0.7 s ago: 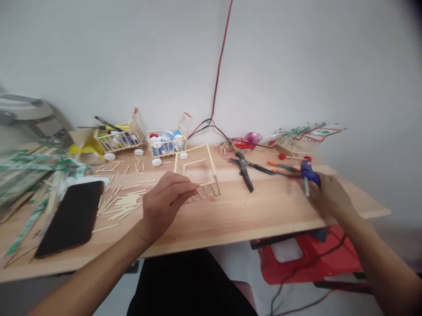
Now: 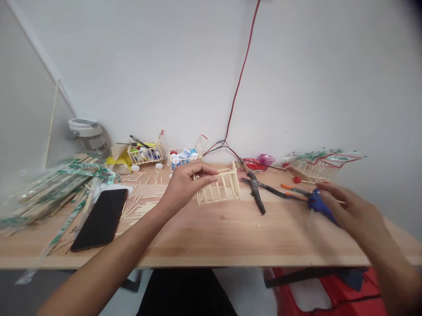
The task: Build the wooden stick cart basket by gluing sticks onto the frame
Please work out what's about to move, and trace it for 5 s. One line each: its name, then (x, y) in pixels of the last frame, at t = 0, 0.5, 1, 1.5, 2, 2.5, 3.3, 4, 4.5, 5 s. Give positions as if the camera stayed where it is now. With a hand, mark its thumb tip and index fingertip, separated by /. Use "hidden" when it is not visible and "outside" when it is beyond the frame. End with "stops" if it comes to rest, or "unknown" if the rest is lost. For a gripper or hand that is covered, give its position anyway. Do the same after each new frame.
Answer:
wooden stick basket frame: (218, 184) (213, 191) (211, 193) (211, 190) (211, 188) (212, 188) (208, 189) (209, 189) (208, 192) (205, 197)
left hand: (217, 178)/(216, 177) (217, 189)/(217, 187) (200, 171)/(210, 171) (184, 165)/(194, 170) (185, 167)/(193, 170) (182, 167)/(181, 182) (184, 168)/(190, 175) (191, 172)/(190, 173) (200, 175)/(199, 172) (203, 183)/(203, 174)
right hand: (319, 195)/(314, 189) (234, 178)/(228, 176) (228, 184)/(227, 190) (229, 190)/(229, 196) (228, 189)/(228, 194) (230, 186)/(230, 192) (224, 194)/(224, 200) (237, 173)/(231, 173) (223, 175)/(222, 182) (226, 177)/(224, 185)

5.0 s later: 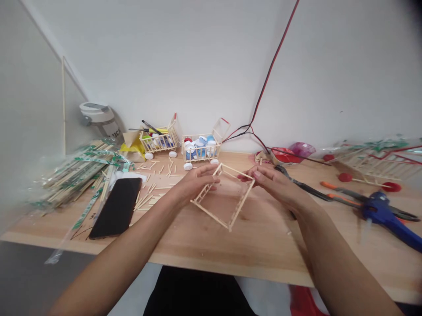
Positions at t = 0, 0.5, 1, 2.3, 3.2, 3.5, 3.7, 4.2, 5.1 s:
wooden stick basket frame: (224, 195) (233, 214) (235, 218) (232, 209) (236, 216) (239, 208) (242, 206) (241, 198) (239, 200)
left hand: (222, 178)/(221, 166) (234, 190)/(239, 180) (235, 193)/(238, 186) (229, 186)/(228, 176) (237, 201)/(241, 210) (244, 154)/(241, 158) (200, 132)/(200, 140) (204, 167)/(210, 154) (216, 181)/(219, 185)
right hand: (252, 172)/(248, 181) (243, 186)/(233, 181) (239, 192)/(236, 198) (243, 184)/(240, 190) (242, 182)/(242, 191) (244, 181)/(241, 187) (246, 180)/(240, 184) (250, 169)/(244, 169) (247, 170)/(245, 182)

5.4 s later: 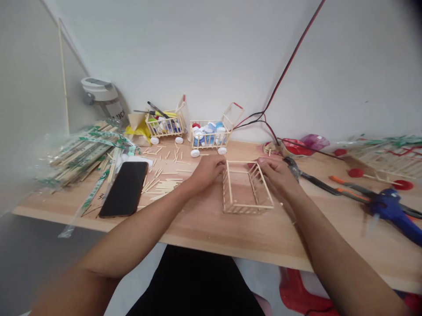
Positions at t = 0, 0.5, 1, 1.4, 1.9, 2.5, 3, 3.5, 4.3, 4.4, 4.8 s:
short wooden stick: hidden hidden hidden hidden hidden (220, 151) (272, 146) (291, 152) (277, 161) stops
left hand: (222, 167)/(226, 172) (216, 138)/(210, 153) (192, 134)/(185, 139) (175, 159)/(179, 159) (179, 168)/(183, 170) (216, 156)/(223, 156) (266, 150)/(264, 143) (245, 144)/(245, 141) (264, 202)/(265, 197) (260, 204)/(261, 199) (259, 201)/(254, 204)
right hand: (257, 159)/(253, 169) (273, 152)/(268, 166) (276, 153)/(270, 167) (273, 155)/(266, 167) (271, 155)/(263, 167) (271, 154)/(260, 162) (288, 147)/(271, 145) (304, 140)/(290, 150) (281, 146)/(276, 156) stops

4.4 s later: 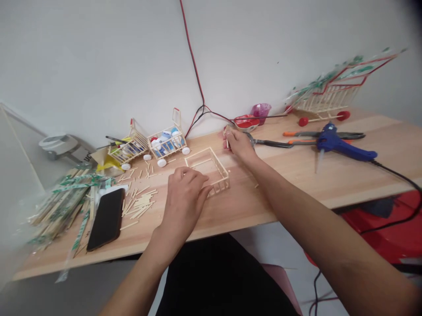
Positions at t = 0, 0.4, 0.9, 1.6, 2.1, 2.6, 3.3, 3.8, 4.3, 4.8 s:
wooden stick basket frame: (208, 172) (208, 171) (200, 170) (204, 167) (204, 158) (210, 151) (211, 142) (204, 138) (207, 144) (211, 149)
short wooden stick: (228, 142) (227, 143) (220, 136) hidden hidden hidden hidden hidden hidden hidden
left hand: (209, 185)/(211, 181) (208, 183)/(208, 187) (190, 164)/(191, 170) (191, 165)/(191, 169) (181, 155)/(185, 156) (181, 150)/(183, 145) (196, 144)/(199, 132) (215, 142)/(218, 140) (207, 146)/(211, 148) (199, 151)/(207, 151)
right hand: (224, 130)/(225, 139) (224, 131)/(224, 140) (219, 134)/(215, 131) (216, 132)/(220, 139) (220, 126)/(222, 134) (230, 118)/(231, 125) (237, 114)/(234, 124) (230, 121)/(227, 129) (244, 110)/(239, 118) (222, 125)/(224, 133)

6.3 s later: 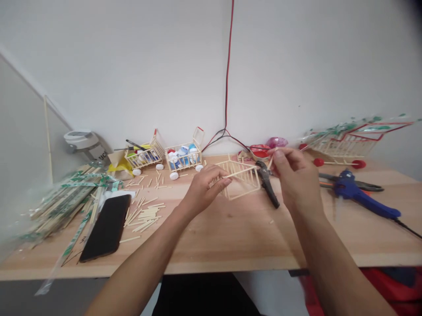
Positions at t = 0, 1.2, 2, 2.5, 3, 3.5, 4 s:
wooden stick basket frame: (237, 178) (237, 179) (239, 179) (240, 181) (238, 181) (237, 180) (238, 192)
short wooden stick: (270, 162) (234, 191) (235, 192) (234, 195) (234, 196) (234, 194) (229, 192)
left hand: (231, 179)/(230, 183) (235, 183)/(232, 189) (236, 185)/(234, 191) (236, 188)/(232, 195) (236, 189)/(233, 197) (232, 186)/(231, 193) (231, 185)/(230, 191)
right hand: (274, 153)/(267, 155) (236, 185)/(235, 192) (236, 189)/(236, 195) (236, 192)/(235, 201) (237, 194)/(235, 201) (239, 193)/(237, 198) (277, 197)/(277, 202)

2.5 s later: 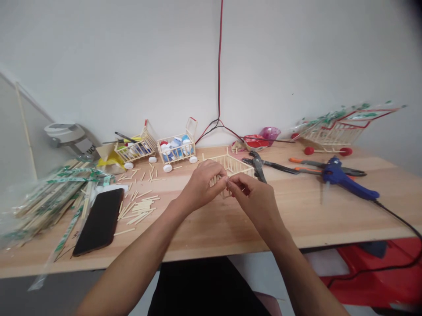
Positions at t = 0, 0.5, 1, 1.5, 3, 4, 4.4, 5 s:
wooden stick basket frame: (232, 170) (231, 171) (230, 169) (231, 181) stops
blue hot glue gun: (338, 175) (338, 175) (338, 175) (338, 175) (337, 175) (294, 187) (293, 188) (286, 186)
short wooden stick: (227, 184) (227, 185) (227, 183) (222, 181) (232, 170) (226, 169) stops
left hand: (229, 177)/(225, 184) (228, 178)/(226, 186) (225, 175)/(224, 182) (224, 174)/(223, 181) (230, 177)/(233, 177) (227, 172)/(228, 176) stops
right hand: (229, 181)/(228, 190) (230, 183)/(228, 190) (232, 182)/(230, 187) (269, 185)/(269, 189) (337, 185)/(343, 178) (278, 201)/(270, 195) (278, 204)/(271, 200) (275, 202)/(270, 204)

